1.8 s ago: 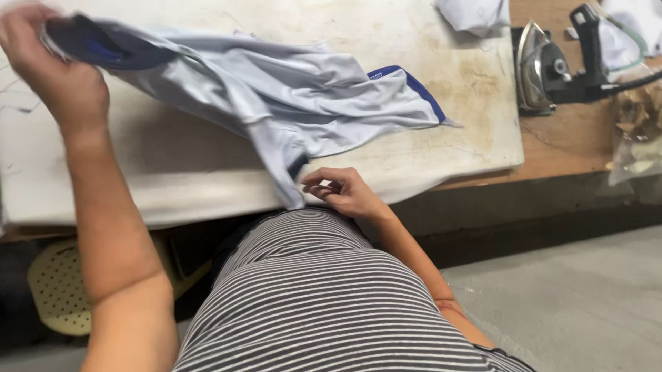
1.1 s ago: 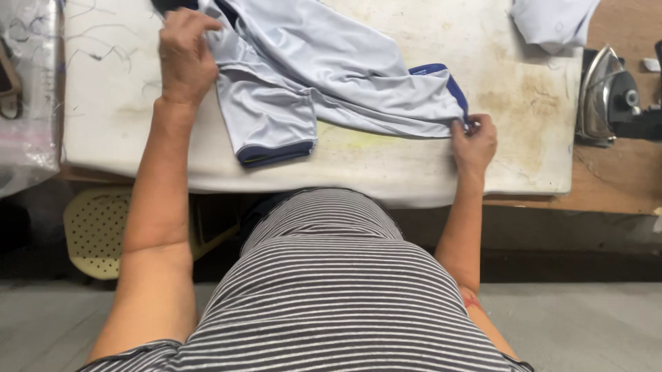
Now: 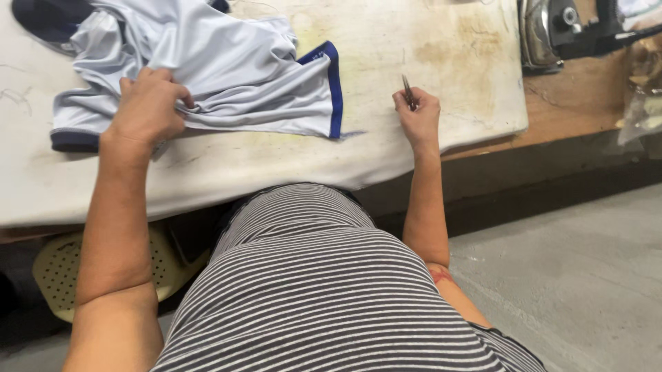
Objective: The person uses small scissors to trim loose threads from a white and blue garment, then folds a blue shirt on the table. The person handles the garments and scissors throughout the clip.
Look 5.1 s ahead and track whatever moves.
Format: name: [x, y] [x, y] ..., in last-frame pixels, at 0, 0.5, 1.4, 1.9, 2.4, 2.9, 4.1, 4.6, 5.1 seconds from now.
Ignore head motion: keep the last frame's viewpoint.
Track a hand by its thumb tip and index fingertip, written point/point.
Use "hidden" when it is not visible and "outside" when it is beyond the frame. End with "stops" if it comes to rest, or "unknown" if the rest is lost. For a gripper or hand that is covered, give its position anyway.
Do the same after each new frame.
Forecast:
light blue shirt with navy trim: [207, 70] [204, 73] [212, 56] [216, 51] stops
small metal thread snips: [409, 93] [366, 70] [341, 92] [341, 78] [356, 45] hidden [340, 64] [366, 33] [367, 63]
left hand: [180, 113]/[194, 101] [310, 130]/[314, 111] [317, 100]/[310, 69] [323, 96]/[321, 78] [321, 87]/[326, 64] [324, 81]/[331, 57] [321, 84]/[323, 60] [321, 82]/[334, 64] [325, 79]/[335, 57]
right hand: [394, 94]/[395, 95] [350, 78]/[352, 79] [323, 96]/[326, 87] [343, 80]/[339, 73] [357, 38]/[351, 44] [334, 72]/[344, 78] [335, 71]/[337, 69] [359, 39]/[371, 24] [334, 70]/[348, 78]

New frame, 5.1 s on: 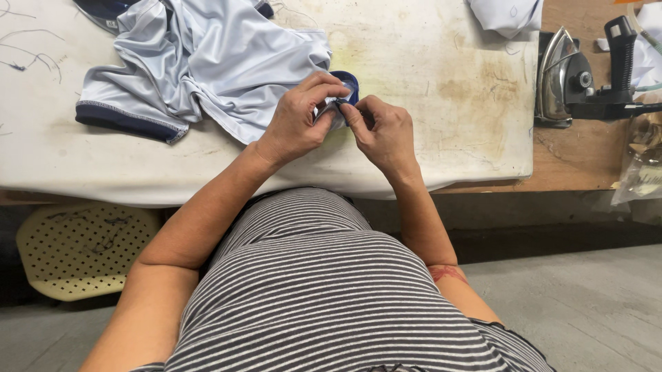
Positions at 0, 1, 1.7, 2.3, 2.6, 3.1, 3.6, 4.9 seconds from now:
small metal thread snips: [376, 102] [370, 139] [373, 135] [387, 126] [391, 111] [398, 119] [405, 128] [393, 98]
left hand: [333, 112]/[346, 93] [318, 138]/[325, 128] [347, 149]/[354, 128] [358, 151]/[362, 139] [359, 142]/[374, 132] [362, 131]/[372, 110] [359, 136]/[373, 105] [338, 132]/[339, 124]
right hand: [344, 105]/[355, 114] [352, 135]/[357, 133] [355, 142]/[359, 141] [380, 130]/[392, 130] [383, 112]/[393, 115] [375, 121]/[383, 131] [392, 122]/[389, 120] [372, 98]/[372, 106]

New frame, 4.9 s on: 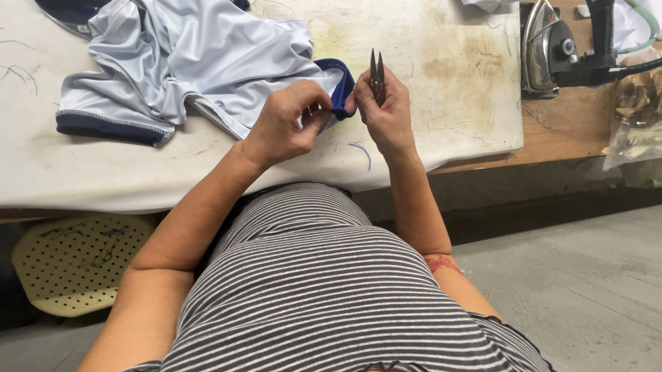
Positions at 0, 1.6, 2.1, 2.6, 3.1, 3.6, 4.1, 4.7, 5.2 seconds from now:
light blue shirt with navy trim: [212, 62] [206, 93] [207, 90] [200, 93] [196, 89] [207, 98] [201, 99] stops
small metal thread snips: [378, 77] [278, 33] [343, 7] [331, 46] [321, 77] [394, 77] [344, 61] [352, 63] [360, 64]
left hand: [325, 117]/[325, 109] outside [225, 31]/[232, 21] [233, 150]/[215, 124] [242, 92]/[226, 102] [274, 155]/[290, 146] [312, 74]/[306, 68] [332, 81]/[334, 76] [319, 104]/[323, 94]
right hand: [357, 79]/[357, 87] [260, 45]/[266, 24] [324, 34]/[335, 26] [280, 104]/[288, 85] [309, 79]/[310, 75] [392, 87]/[390, 78] [337, 66]/[346, 61] [347, 80]/[350, 66] [340, 70]/[341, 76]

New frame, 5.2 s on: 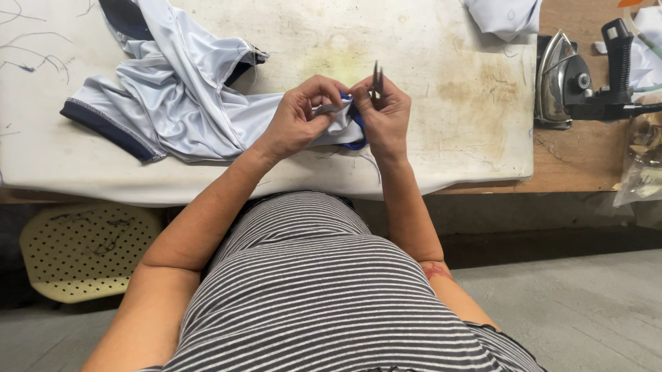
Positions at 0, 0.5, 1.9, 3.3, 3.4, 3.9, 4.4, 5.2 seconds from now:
light blue shirt with navy trim: [212, 103] [207, 103] [223, 119] [252, 109] [256, 104] [246, 106] [244, 117] [241, 115]
small metal thread snips: [376, 83] [370, 103] [398, 100] [323, 45] [295, 24] [283, 67] [330, 28] [296, 98]
left hand: [331, 118]/[336, 109] [326, 119]/[347, 88] [299, 176]/[314, 172] [259, 37]/[247, 1] [257, 40]/[249, 5] [244, 89]/[239, 48] [234, 113]/[242, 99] [253, 138]/[251, 124]
right hand: [356, 87]/[356, 93] [378, 86]/[367, 106] [386, 100]/[387, 104] [298, 50]/[305, 21] [274, 43]/[281, 7] [271, 88]/[267, 66] [317, 34]/[317, 50] [293, 116]/[298, 118]

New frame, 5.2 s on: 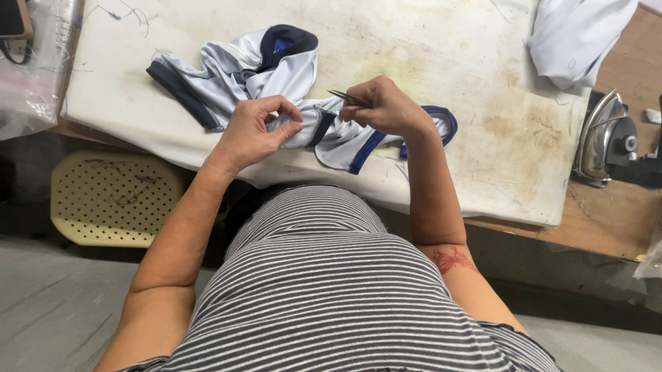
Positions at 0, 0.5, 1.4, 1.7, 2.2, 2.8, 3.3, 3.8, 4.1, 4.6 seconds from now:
light blue shirt with navy trim: [295, 103] [294, 92] [300, 89] [296, 89] [294, 88] [294, 89] [293, 88] [300, 102] stops
small metal thread snips: [351, 99] [366, 77] hidden hidden hidden hidden [378, 90] [396, 72] [342, 95] [339, 93]
left hand: [300, 128]/[302, 114] [302, 136]/[345, 110] [313, 130]/[359, 91] [311, 132]/[359, 96] [312, 132]/[359, 94] [312, 131]/[358, 95] [313, 128]/[354, 82] [325, 92]/[336, 88] [321, 87]/[333, 81] [326, 89]/[336, 81]
right hand: [343, 117]/[347, 119] [356, 88]/[355, 96] [363, 100]/[378, 115] [360, 97]/[380, 119] [363, 98]/[373, 119] [354, 97]/[371, 117] [361, 101]/[359, 98] [378, 74]/[372, 89] [348, 96]/[348, 112] [345, 90]/[348, 112]

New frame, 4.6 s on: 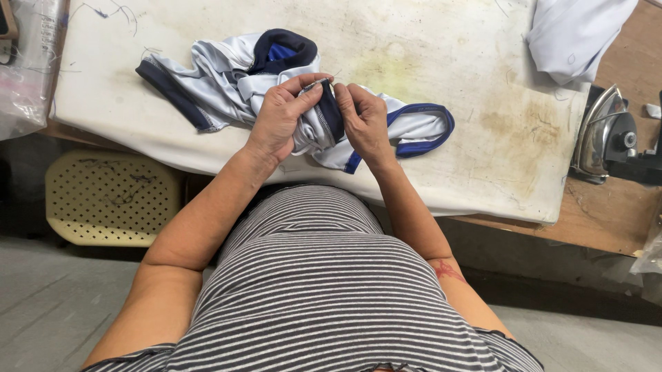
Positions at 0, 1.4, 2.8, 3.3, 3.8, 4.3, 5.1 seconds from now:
light blue shirt with navy trim: [294, 98] [294, 95] [285, 94] stops
left hand: [318, 88]/[328, 80] [322, 103]/[337, 89] [329, 103]/[335, 87] [329, 104]/[330, 87] [331, 104]/[335, 94] [332, 105]/[337, 94] [334, 109]/[338, 96]
right hand: [338, 88]/[342, 110] [346, 95]/[334, 117] [334, 102]/[352, 104] [337, 100]/[353, 99] [336, 100]/[357, 98] [337, 102]/[359, 98] [336, 102]/[359, 104]

